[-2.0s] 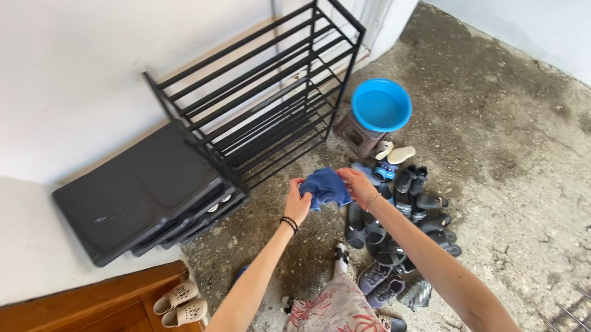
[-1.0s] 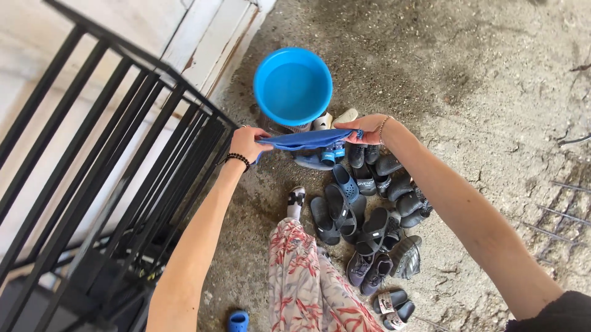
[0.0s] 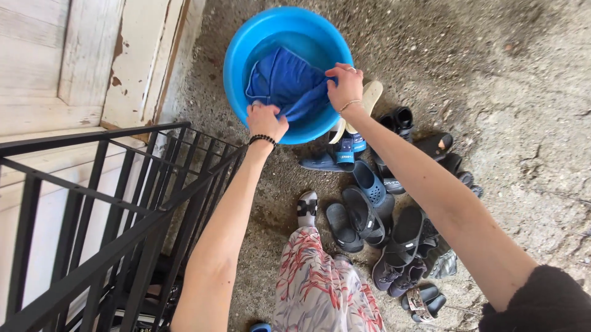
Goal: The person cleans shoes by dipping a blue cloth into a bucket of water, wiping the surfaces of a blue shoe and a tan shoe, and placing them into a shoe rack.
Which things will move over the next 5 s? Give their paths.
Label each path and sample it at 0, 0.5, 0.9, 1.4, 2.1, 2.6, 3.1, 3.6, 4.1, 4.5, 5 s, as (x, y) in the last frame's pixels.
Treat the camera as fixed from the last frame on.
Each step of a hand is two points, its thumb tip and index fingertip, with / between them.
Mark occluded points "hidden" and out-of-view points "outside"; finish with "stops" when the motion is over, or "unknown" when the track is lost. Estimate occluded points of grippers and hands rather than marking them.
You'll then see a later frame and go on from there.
blue cloth: (288, 83) (282, 75) (283, 81) (289, 92) (285, 86) (293, 107) (298, 69) (288, 106) (300, 90) (298, 90) (302, 76)
left hand: (283, 116)/(279, 111) (271, 74)/(271, 82) (276, 87)/(283, 98) (284, 67)/(283, 81) (278, 76)/(285, 95) (294, 88)/(296, 89) (288, 95)/(284, 101) (289, 93)/(292, 102) (308, 93)/(310, 83) (312, 105)/(304, 96) (305, 86)/(298, 93)
right hand: (331, 81)/(326, 74) (293, 90)/(292, 80) (257, 90)/(265, 96) (287, 61)/(293, 62) (267, 103)/(274, 107) (284, 72)/(296, 89) (311, 109)/(306, 97) (286, 118)/(277, 104) (304, 71)/(306, 74) (285, 51)/(300, 72) (311, 39)/(304, 56)

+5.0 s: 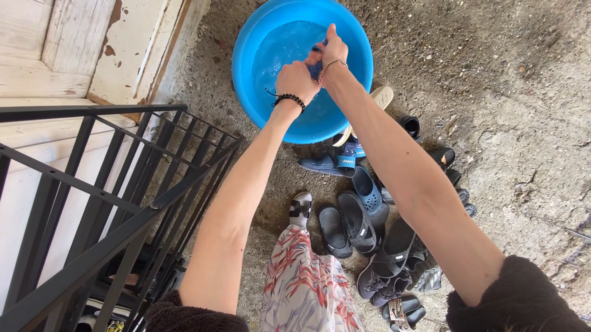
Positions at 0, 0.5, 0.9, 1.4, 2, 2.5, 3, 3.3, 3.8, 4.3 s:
blue cloth: (316, 66) (319, 70) (328, 60) (327, 55) (349, 277) outside outside outside outside outside
left hand: (318, 78)/(309, 85) (318, 80)/(313, 85) (328, 78)/(319, 80) (310, 78)/(297, 56) outside/(266, 283) outside unknown
right hand: (333, 24)/(322, 43) (328, 39)/(332, 45) (336, 26)/(340, 37) (338, 18)/(349, 43) (348, 128)/(391, 160) unknown

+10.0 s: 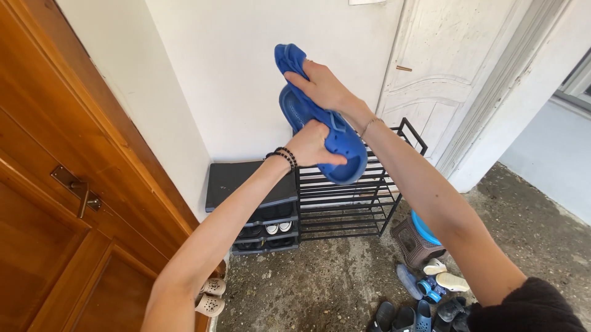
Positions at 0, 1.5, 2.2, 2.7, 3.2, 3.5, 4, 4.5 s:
blue cloth: (294, 66) (344, 134) (332, 98) (373, 120) (355, 118) (372, 116) (361, 123) (373, 115)
blue perforated slide sandal: (328, 134) (299, 124) (304, 131) (318, 128) (299, 131) (305, 118) (311, 128) (327, 125)
left hand: (346, 161)/(325, 154) (323, 136)/(307, 141) (314, 110)/(304, 123) (317, 106)/(312, 121) (336, 117)/(306, 145) (332, 108)/(303, 133) (339, 116)/(315, 138) (296, 99)/(326, 133)
right hand: (288, 74)/(299, 82) (350, 134)/(344, 136) (340, 84)/(339, 106) (409, 84)/(387, 113) (361, 70)/(373, 100) (396, 78)/(379, 88) (363, 88)/(362, 109) (366, 73)/(380, 87)

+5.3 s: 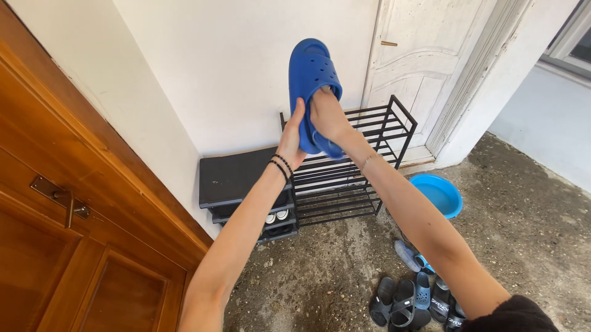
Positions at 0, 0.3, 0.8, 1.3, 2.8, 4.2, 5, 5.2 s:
blue cloth: (327, 145) (312, 138) (312, 152) (318, 108) (351, 100) (312, 185) (302, 239) (298, 250)
blue perforated slide sandal: (310, 88) (307, 86) (286, 90) (267, 86) (289, 116) (290, 142) (273, 201) (272, 215)
left hand: (300, 96)/(315, 96) (289, 88)/(305, 89) (268, 87)/(291, 93) (302, 103)/(302, 102) (303, 152)/(294, 136) (313, 160)/(291, 158) (279, 231)/(267, 215) (279, 241)/(269, 232)
right hand: (313, 98)/(305, 93) (312, 95)/(307, 91) (310, 142)/(306, 144) (318, 102)/(319, 98) (355, 60)/(363, 87) (309, 147)/(314, 152) (285, 229)/(293, 232) (281, 240)/(290, 242)

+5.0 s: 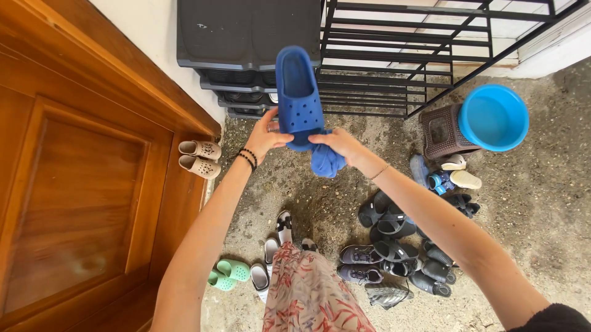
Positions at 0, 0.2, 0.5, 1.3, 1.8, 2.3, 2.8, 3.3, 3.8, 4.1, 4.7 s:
blue cloth: (326, 160) (315, 167) (301, 145) (302, 100) (304, 101) (281, 137) (247, 192) (232, 215) (231, 213) (233, 207) (218, 160)
blue perforated slide sandal: (298, 100) (289, 117) (282, 107) (293, 77) (295, 77) (282, 80) stops
blue perforated slide sandal: (216, 216) (216, 216) (216, 216) (216, 216) (216, 216) (216, 216) (216, 216) (216, 216) (215, 219) (220, 213) (176, 174)
left hand: (295, 139)/(281, 107) (290, 148)/(278, 128) (285, 131)/(275, 129) (290, 82)/(286, 81) (292, 85)/(287, 80) (266, 136)/(265, 132) (230, 199)/(232, 205) (224, 217)/(228, 220) (224, 218)/(225, 225) (222, 209)/(227, 212) (193, 151)/(200, 159)
right hand: (305, 141)/(314, 143) (294, 150)/(305, 152) (288, 130)/(300, 132) (298, 80)/(308, 82) (308, 87)/(311, 89) (278, 124)/(281, 128) (238, 187)/(242, 187) (221, 215)/(226, 215) (222, 215)/(226, 214) (219, 209)/(229, 203) (211, 159)/(214, 154)

